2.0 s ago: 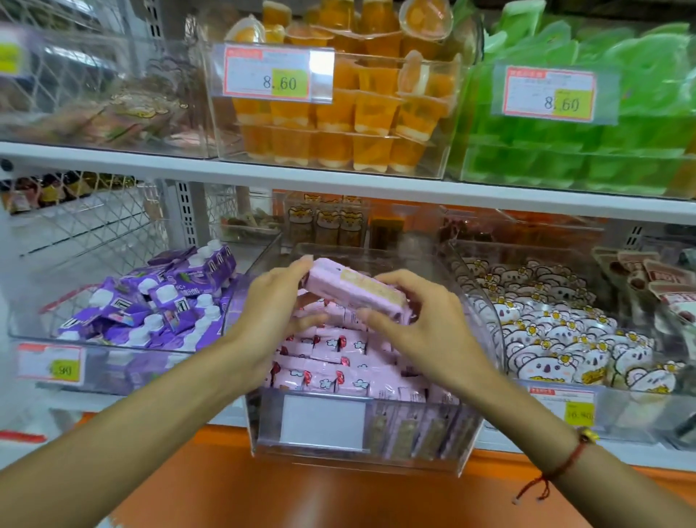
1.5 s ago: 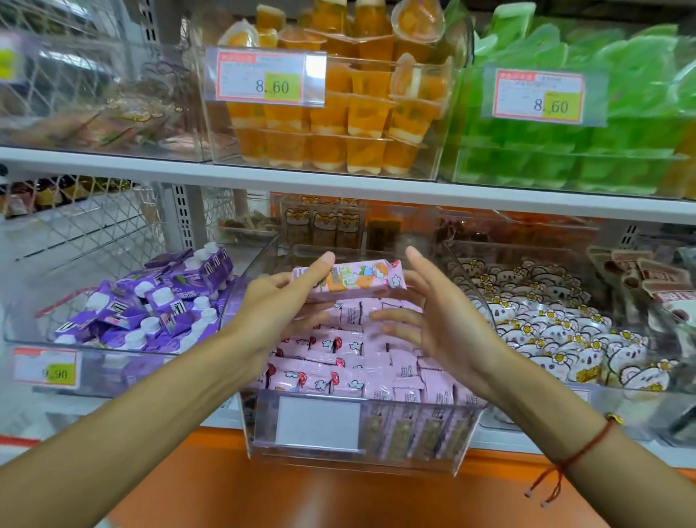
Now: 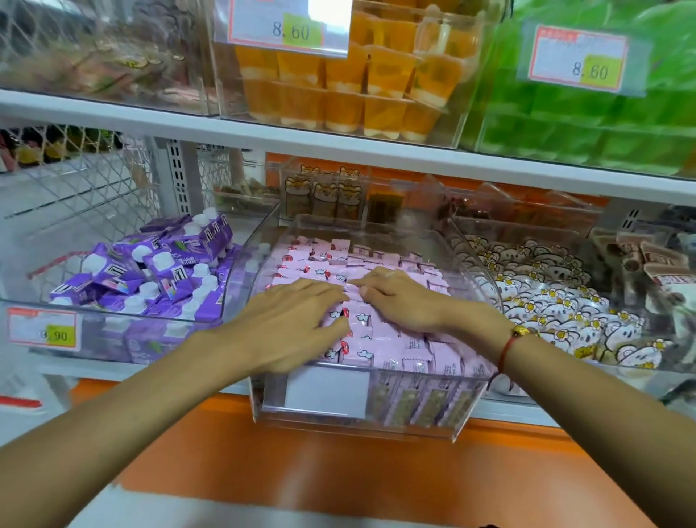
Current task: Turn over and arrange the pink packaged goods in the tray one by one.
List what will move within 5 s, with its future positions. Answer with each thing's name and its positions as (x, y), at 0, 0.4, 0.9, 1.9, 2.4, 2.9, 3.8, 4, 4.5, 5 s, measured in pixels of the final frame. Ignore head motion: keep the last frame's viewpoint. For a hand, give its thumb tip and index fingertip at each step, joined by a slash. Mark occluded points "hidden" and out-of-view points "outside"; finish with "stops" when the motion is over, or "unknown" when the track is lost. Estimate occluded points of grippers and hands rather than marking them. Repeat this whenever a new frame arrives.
pink wrapped snack bar: hidden hidden hidden (342, 232) (364, 262) (365, 248) (375, 244) (361, 246) hidden hidden
left hand: (349, 313)/(352, 286) (340, 282)/(349, 259) (366, 276)/(364, 270) (321, 191)/(319, 195) (319, 232)/(334, 237) (335, 230)/(320, 228) (347, 295)/(344, 293) (351, 293)/(351, 283) (351, 291)/(350, 278) (359, 261)/(358, 259)
right hand: (358, 284)/(346, 278) (356, 307)/(352, 285) (352, 299)/(350, 282) (353, 303)/(352, 277) (371, 268)/(367, 253) (406, 220)/(374, 237) (368, 253)/(380, 224) (356, 249)/(361, 219) (365, 269)/(355, 259) (362, 278)/(355, 262)

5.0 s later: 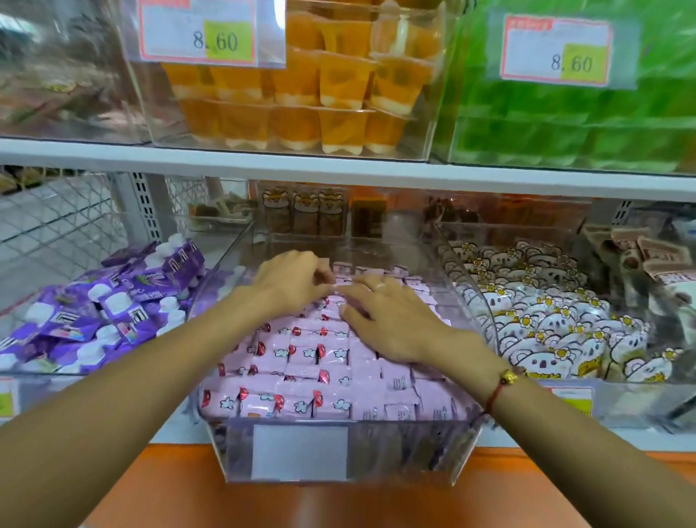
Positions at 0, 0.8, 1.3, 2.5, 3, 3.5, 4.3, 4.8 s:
pink wrapped snack bar: hidden (336, 275) (318, 245) (387, 243) (340, 273) hidden hidden hidden
left hand: (338, 282)/(337, 279) (328, 239)/(325, 249) (278, 209)/(282, 216) (323, 282)/(334, 268) (313, 283)/(329, 265) (317, 290)/(335, 281) (337, 270)/(334, 269) (307, 214)/(310, 217)
right hand: (340, 304)/(333, 284) (333, 312)/(329, 294) (351, 256)/(352, 244) (401, 232)/(414, 237) (334, 275)/(329, 256) (360, 288)/(339, 272) (333, 301)/(333, 279) (334, 302)/(331, 285)

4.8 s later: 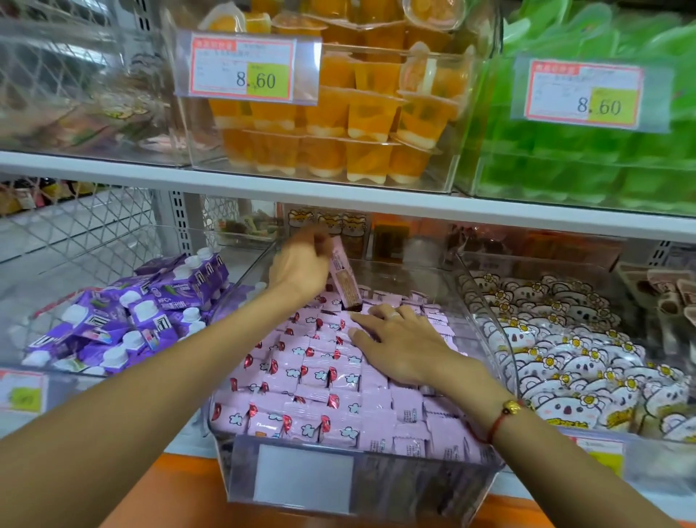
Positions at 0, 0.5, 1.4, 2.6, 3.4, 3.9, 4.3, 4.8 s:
pink wrapped snack bar: (344, 273) (360, 267) (407, 264) hidden hidden hidden hidden hidden
pink wrapped snack bar: hidden hidden hidden hidden (356, 284) (345, 274) (367, 280) (376, 276)
left hand: (328, 237)/(331, 240) (322, 246)/(334, 246) (349, 292)/(354, 277) (334, 286)/(356, 278) (346, 271)/(352, 265) (302, 252)/(323, 258) (332, 244)/(344, 244) (336, 293)/(342, 278)
right hand: (349, 326)/(348, 309) (370, 288)/(373, 256) (420, 255)/(440, 259) (371, 338)/(366, 323) (373, 336)/(366, 316) (351, 315)/(374, 234) (367, 290)/(378, 276) (371, 284)/(385, 259)

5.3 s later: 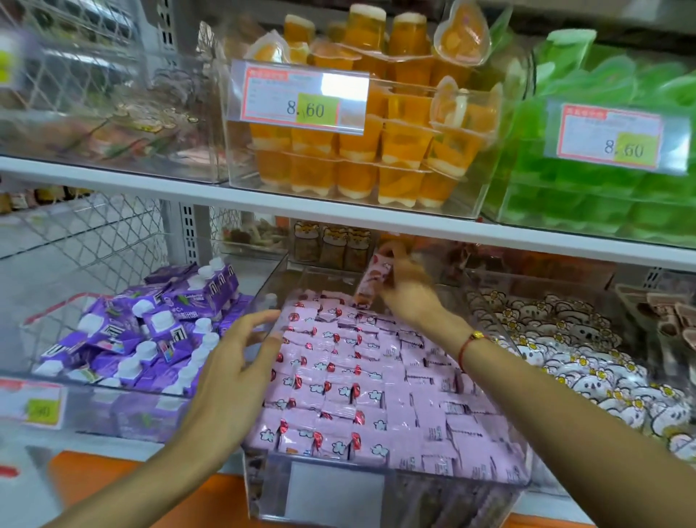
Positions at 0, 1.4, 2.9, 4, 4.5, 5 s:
pink wrapped snack bar: hidden hidden (446, 393) (463, 344) (428, 383) (419, 428)
left hand: (277, 330)/(284, 309) (379, 420)/(395, 381) (380, 438)/(372, 432) (394, 399)/(394, 391) (387, 450)/(387, 441) (412, 470)/(409, 379)
right hand: (378, 281)/(380, 250) (404, 445)/(381, 389) (484, 340)/(479, 344) (461, 365)/(432, 369) (414, 397)/(420, 388) (390, 468)/(439, 463)

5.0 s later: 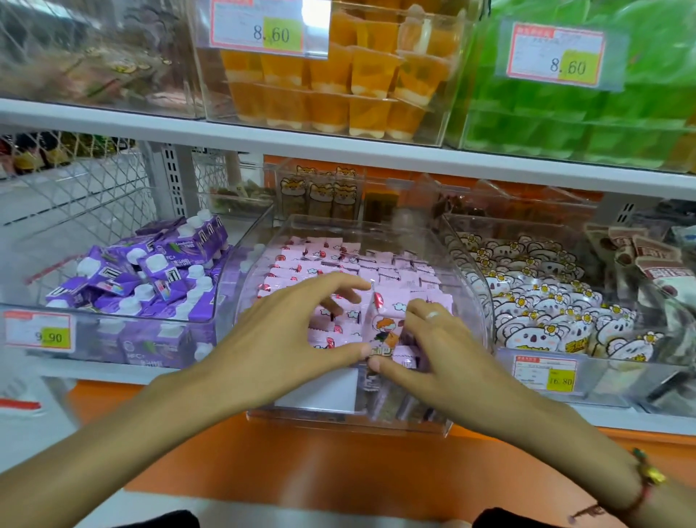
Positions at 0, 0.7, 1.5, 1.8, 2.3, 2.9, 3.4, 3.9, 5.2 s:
pink wrapped snack bar: (387, 330) (373, 376) stops
pink wrapped snack bar: hidden hidden hidden hidden (399, 263) (359, 281) (405, 265) (384, 328) hidden
left hand: (377, 353)/(376, 286) (357, 327)/(367, 316) (376, 338)/(364, 335) (373, 339)/(353, 317) (383, 338)/(361, 286) (325, 234)/(359, 301) (374, 350)/(378, 337) (371, 344)/(377, 334) (363, 332)/(373, 324)
right hand: (363, 362)/(402, 354) (393, 317)/(380, 320) (364, 332)/(376, 331) (366, 312)/(376, 313) (449, 225)/(445, 234) (365, 298)/(358, 259) (399, 269)/(428, 219) (380, 326)/(361, 307) (386, 243)/(385, 251)

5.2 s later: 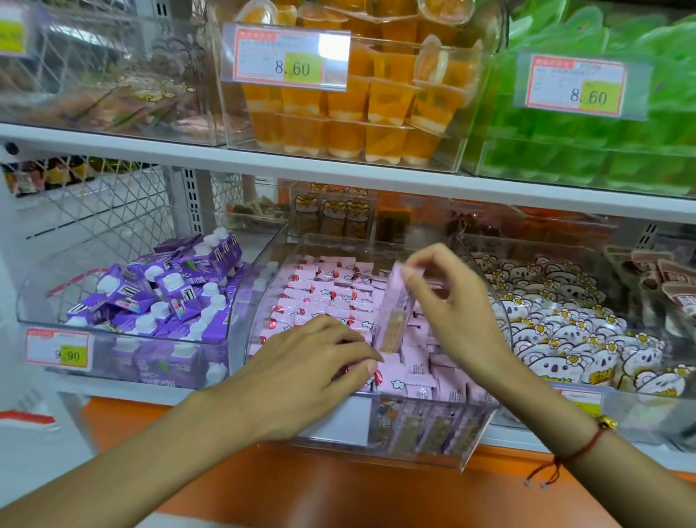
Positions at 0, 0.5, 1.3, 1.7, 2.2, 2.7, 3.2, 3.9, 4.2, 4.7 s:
pink wrapped snack bar: (394, 308) (380, 300) (409, 286) (399, 303) (391, 313) hidden hidden hidden hidden hidden
pink wrapped snack bar: hidden hidden hidden hidden hidden hidden hidden (407, 270) (374, 294) (399, 277)
left hand: (377, 360)/(387, 351) (387, 318)/(384, 293) (373, 345)/(378, 325) (377, 357)/(379, 352) (373, 360)/(371, 360) (379, 343)/(391, 325) (378, 344)/(388, 321) (386, 323)/(368, 263) (360, 293)/(369, 275) (333, 275)/(356, 279)
right hand: (401, 269)/(401, 276) (428, 262)/(416, 264) (419, 277)/(416, 255) (405, 291)/(405, 239) (395, 310)/(393, 283) (396, 335)/(374, 330) (379, 319)/(382, 316) (453, 241)/(451, 246) (418, 254)/(410, 257) (397, 281)/(391, 283)

